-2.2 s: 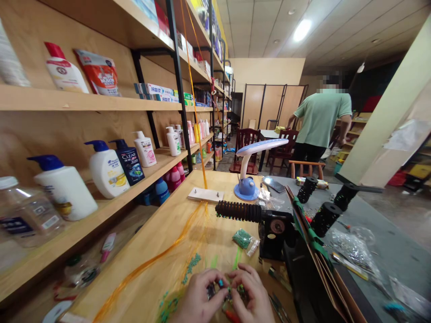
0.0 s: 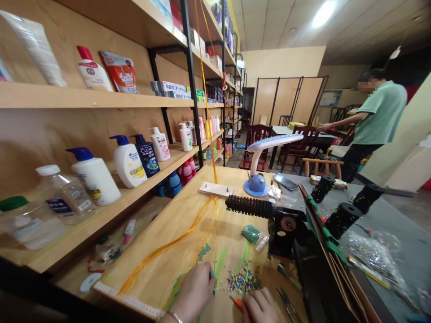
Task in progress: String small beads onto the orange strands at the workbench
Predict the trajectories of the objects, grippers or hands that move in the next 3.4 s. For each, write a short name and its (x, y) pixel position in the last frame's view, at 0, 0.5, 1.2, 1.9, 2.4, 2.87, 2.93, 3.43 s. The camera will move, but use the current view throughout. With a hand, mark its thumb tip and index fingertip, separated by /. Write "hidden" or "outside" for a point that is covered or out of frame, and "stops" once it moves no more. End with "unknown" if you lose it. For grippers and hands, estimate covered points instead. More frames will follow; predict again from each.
pile of loose green beads: (176, 289) (176, 289) (178, 297) (181, 286) (184, 288) (186, 288) stops
left hand: (210, 278)/(213, 282) (216, 272)/(211, 281) (147, 282)/(146, 288) (138, 301)/(143, 305) (150, 322)/outside (155, 318)/outside stops

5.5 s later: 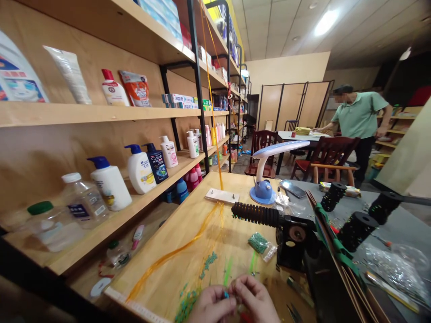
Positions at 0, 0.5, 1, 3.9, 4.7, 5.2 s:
thin beading strand: (230, 293) (232, 288) (235, 287) (227, 278) (223, 274) (222, 266)
left hand: (238, 295)/(233, 307) (234, 297)/(234, 296) (237, 301)/(235, 299) (226, 270)/(228, 285) (221, 263)/(224, 270) (222, 258)/(223, 265)

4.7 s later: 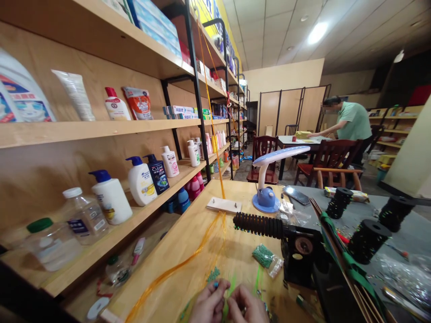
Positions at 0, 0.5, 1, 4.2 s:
thin beading strand: (226, 293) (224, 284) (225, 281) (231, 271)
left hand: (224, 280)/(227, 287) (224, 274)/(226, 282) (226, 271)/(226, 278) (228, 278)/(226, 283)
right hand: (227, 292)/(228, 307) (225, 284)/(226, 297) (225, 283)/(227, 288) (241, 270)/(235, 269)

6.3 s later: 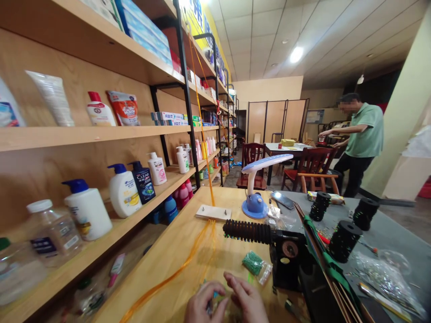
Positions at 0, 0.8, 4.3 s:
thin beading strand: (226, 287) (215, 279) (220, 286)
left hand: (225, 296)/(225, 297) (215, 272)/(212, 277) (226, 288)/(222, 292)
right hand: (231, 278)/(225, 275) (227, 286)/(222, 278) (281, 308)/(271, 297)

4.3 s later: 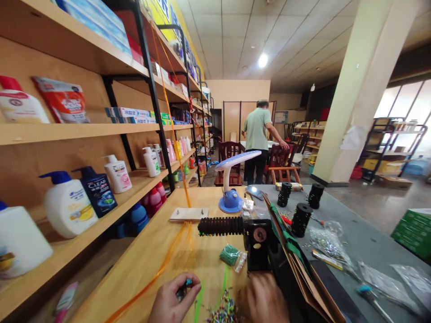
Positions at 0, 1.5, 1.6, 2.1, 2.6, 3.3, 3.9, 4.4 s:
thin beading strand: (196, 284) (222, 287) (222, 287) (222, 287) (222, 285) (221, 288) (217, 290) (216, 299)
left hand: (203, 283)/(199, 289) (215, 286)/(218, 293) (214, 287)/(218, 294) (214, 286)/(219, 292) (214, 288)/(218, 295) (220, 293)/(217, 295) (221, 294)/(215, 296) (214, 296)/(209, 304)
right hand: (255, 287)/(246, 281) (231, 270)/(230, 297) (230, 270)/(230, 298) (232, 271)/(229, 298) (237, 268)/(234, 294) (228, 285)/(225, 284) (229, 284)/(226, 278) (225, 287)/(226, 296)

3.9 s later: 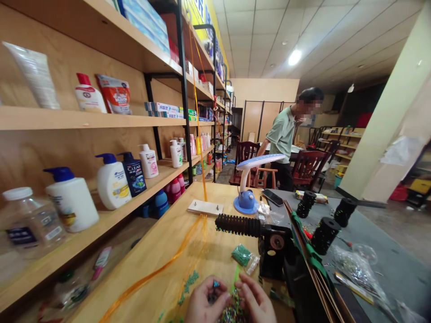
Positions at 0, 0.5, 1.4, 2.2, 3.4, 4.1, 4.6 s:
thin beading strand: (229, 287) (227, 295) (225, 296) (223, 295) (226, 292) (225, 292) (220, 290)
left hand: (233, 292)/(226, 291) (225, 292)/(220, 298) (229, 294)/(221, 304) (225, 293)/(218, 301) (229, 292)/(223, 301) (228, 292)/(225, 299) (221, 280)/(220, 284)
right hand: (242, 285)/(237, 277) (237, 286)/(236, 294) (227, 290)/(230, 302) (226, 294)/(226, 282) (229, 290)/(230, 299) (233, 287)/(228, 294) (214, 295)/(224, 306)

